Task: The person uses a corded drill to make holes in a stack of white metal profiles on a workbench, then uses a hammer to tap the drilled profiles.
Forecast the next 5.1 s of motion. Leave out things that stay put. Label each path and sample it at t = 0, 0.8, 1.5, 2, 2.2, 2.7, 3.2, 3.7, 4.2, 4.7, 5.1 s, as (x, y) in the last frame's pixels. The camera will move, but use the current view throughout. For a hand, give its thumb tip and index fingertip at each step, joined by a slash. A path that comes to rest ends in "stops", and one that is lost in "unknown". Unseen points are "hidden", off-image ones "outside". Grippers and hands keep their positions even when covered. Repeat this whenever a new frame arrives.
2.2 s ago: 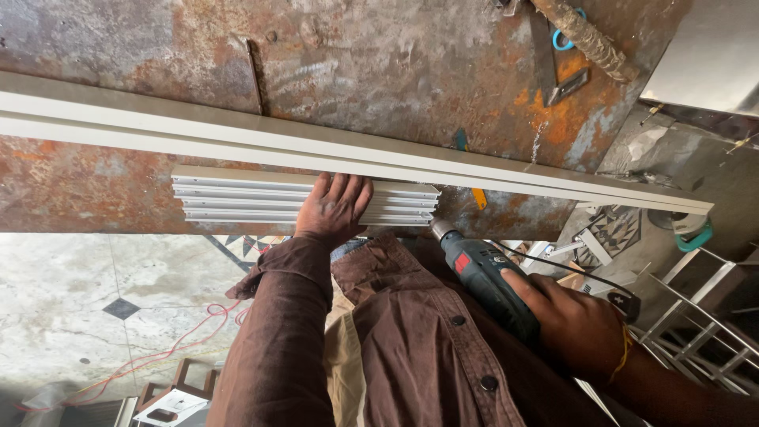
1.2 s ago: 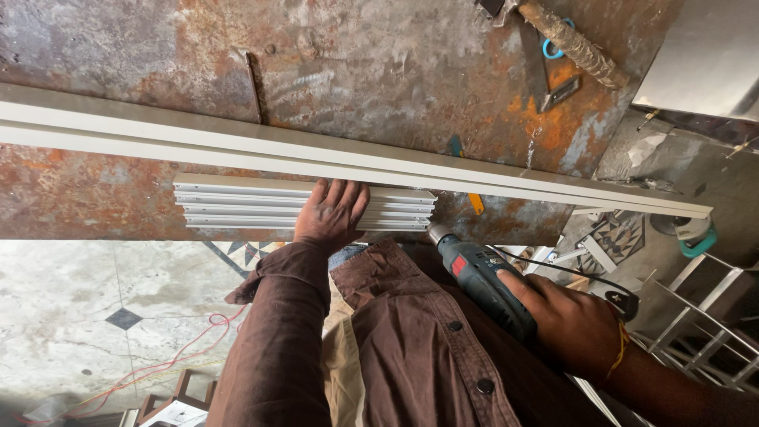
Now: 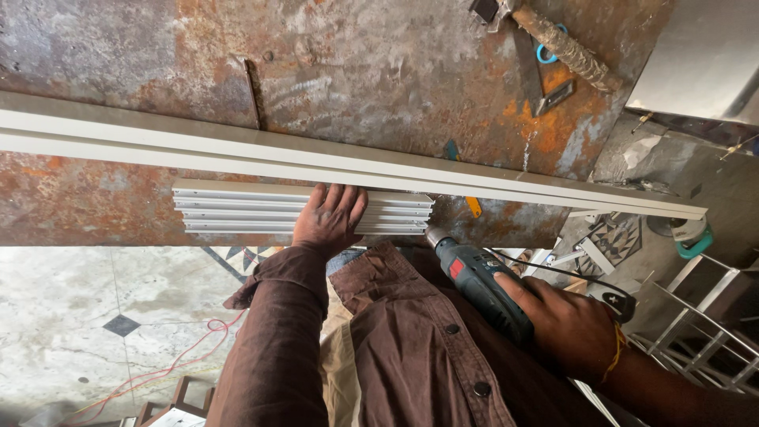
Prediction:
dark teal corded drill: (484, 288) (507, 296) (500, 280) (499, 280) (499, 279) (498, 277) (489, 278) (480, 283) (474, 283) (481, 259) (479, 261)
right hand: (528, 322)/(498, 271) (549, 339)/(528, 274) (533, 325)/(526, 261) (534, 324)/(522, 261) (536, 317)/(519, 259) (526, 318)/(520, 257) (529, 314)/(505, 258) (530, 318)/(486, 268) (522, 315)/(483, 269) (505, 303)/(488, 231) (506, 306)/(488, 232)

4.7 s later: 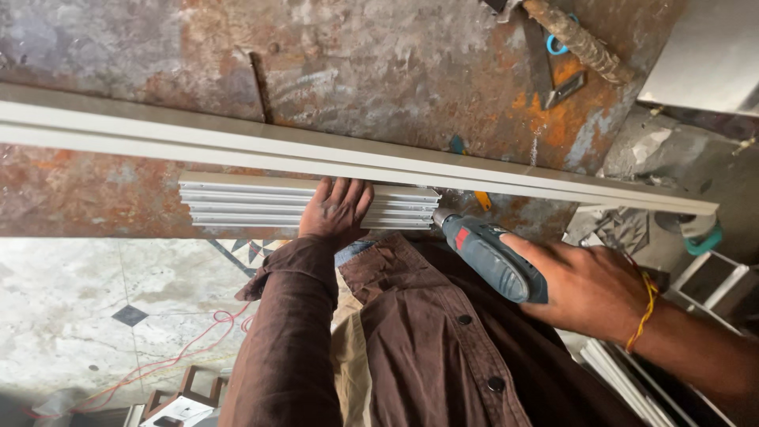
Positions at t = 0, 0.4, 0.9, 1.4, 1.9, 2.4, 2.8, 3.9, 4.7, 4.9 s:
dark teal corded drill: (493, 256) (491, 258) (489, 260) (517, 276) (531, 274) (476, 298) (433, 313) (500, 267) (492, 262) (492, 262)
stack of short white metal profiles: (308, 203) (311, 204) (311, 202) (313, 201) (317, 205) (344, 193) (344, 193) (307, 201) stops
left hand: (367, 229)/(366, 182) (366, 228)/(366, 180) (364, 227)/(363, 180) (366, 227)/(366, 180) (362, 227)/(361, 176) (418, 254)/(427, 242) (378, 228)/(400, 249) (362, 223)/(364, 174) (361, 225)/(363, 176) (355, 217)/(362, 179)
right hand: (519, 301)/(502, 228) (520, 304)/(501, 229) (525, 298)/(497, 241) (551, 327)/(530, 254) (535, 321)/(564, 269) (474, 354)/(503, 298) (451, 356)/(465, 296) (503, 314)/(528, 255) (496, 308)/(516, 245) (499, 313)/(511, 238)

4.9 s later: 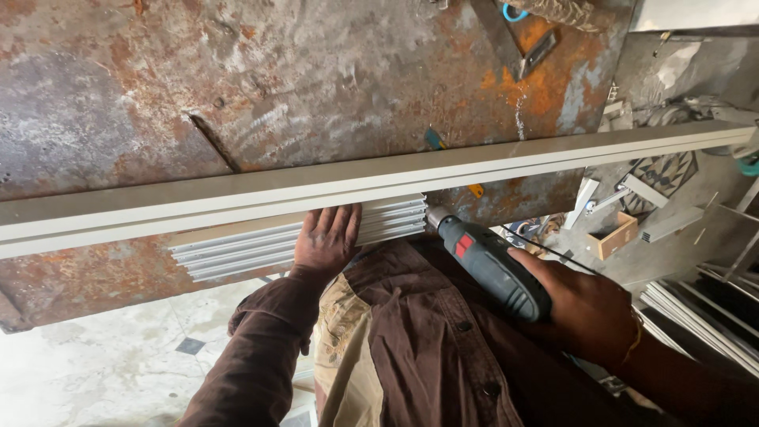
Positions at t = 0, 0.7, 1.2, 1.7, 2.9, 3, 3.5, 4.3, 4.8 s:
dark teal corded drill: (493, 266) (489, 263) (483, 265) (479, 266) (548, 306) (547, 309) (544, 264) (558, 271) (543, 315)
stack of short white metal profiles: (301, 237) (297, 240) (296, 242) (296, 242) (316, 215) (318, 219) (392, 299) (363, 288) (330, 220)
left hand: (356, 236)/(354, 198) (348, 234)/(353, 203) (348, 234)/(352, 204) (349, 235)/(353, 205) (354, 239)/(343, 183) (343, 239)/(338, 186) (395, 324)/(384, 300) (382, 303)/(379, 273) (347, 242)/(352, 196)
right hand: (510, 317)/(508, 239) (528, 313)/(508, 243) (529, 308)/(501, 245) (524, 297)/(492, 245) (556, 337)/(546, 315) (557, 337)/(544, 318) (561, 284)/(542, 270) (564, 305)/(559, 287) (540, 361)/(566, 320)

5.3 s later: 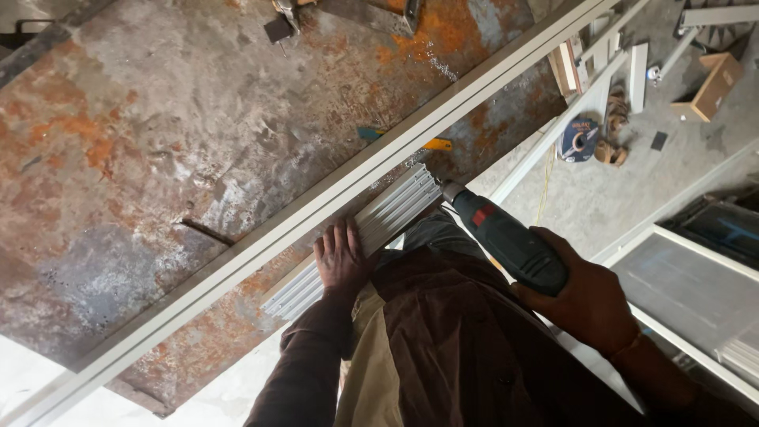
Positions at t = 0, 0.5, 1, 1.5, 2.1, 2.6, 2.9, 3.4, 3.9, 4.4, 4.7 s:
dark teal corded drill: (510, 241) (476, 240) (446, 249) (440, 239) (439, 237) (436, 231) (429, 224) (430, 213) (476, 219) (523, 186) (529, 178)
right hand: (512, 286)/(537, 231) (480, 288)/(501, 229) (470, 288)/(454, 236) (453, 278)/(443, 234) (445, 278)/(436, 232) (440, 272)/(429, 231) (421, 271)/(415, 226) (422, 251)/(416, 207) (489, 268)/(493, 194) (535, 219)/(540, 183) (556, 205)/(549, 182)

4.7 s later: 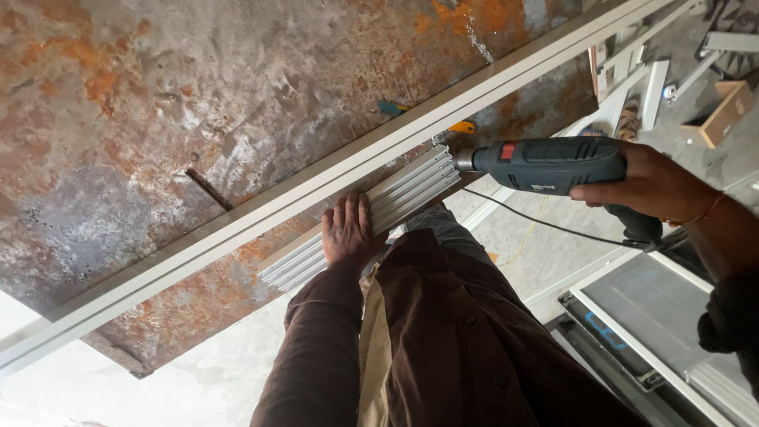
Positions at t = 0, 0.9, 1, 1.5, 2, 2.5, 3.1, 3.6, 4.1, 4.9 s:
dark teal corded drill: (551, 166) (525, 202) (502, 218) (458, 221) (461, 211) (622, 185) (626, 157) (598, 201) (636, 133) (572, 99)
stack of short white metal profiles: (361, 218) (360, 215) (358, 215) (360, 213) (358, 212) (361, 216) (380, 249) (380, 249) (380, 249) (371, 242)
left hand: (385, 229)/(362, 191) (388, 226)/(364, 190) (389, 228)/(364, 188) (388, 223)/(365, 186) (388, 220)/(363, 184) (391, 226)/(359, 186) (543, 254)/(516, 215) (522, 203)/(534, 196) (600, 181)/(590, 160) (362, 234)/(370, 231)
right hand: (578, 198)/(572, 173) (544, 246)/(549, 184) (524, 271)/(521, 196) (470, 258)/(458, 216) (477, 253)/(469, 193) (662, 212)/(643, 196) (701, 184)/(652, 156) (647, 231)/(609, 168) (701, 105)/(644, 129) (607, 111)/(602, 106)

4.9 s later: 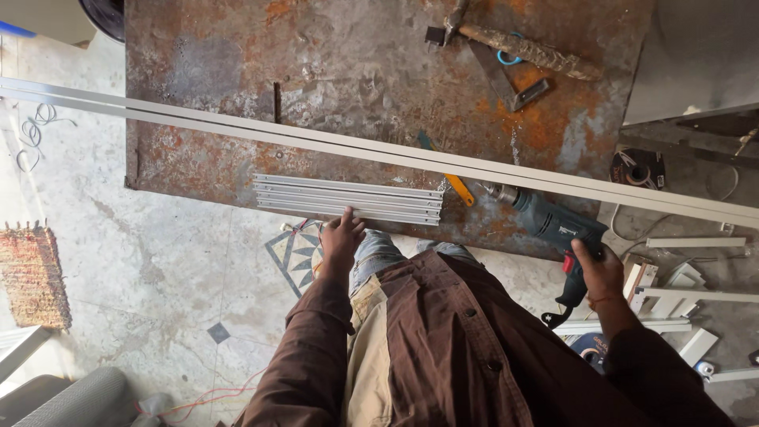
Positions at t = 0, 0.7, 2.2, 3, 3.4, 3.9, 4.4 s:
right hand: (574, 242)/(577, 245) (487, 232)/(494, 219) (445, 204)/(447, 210) (452, 217)/(444, 209) (442, 198)/(446, 202) (447, 203)/(449, 194) (462, 202)/(453, 198)

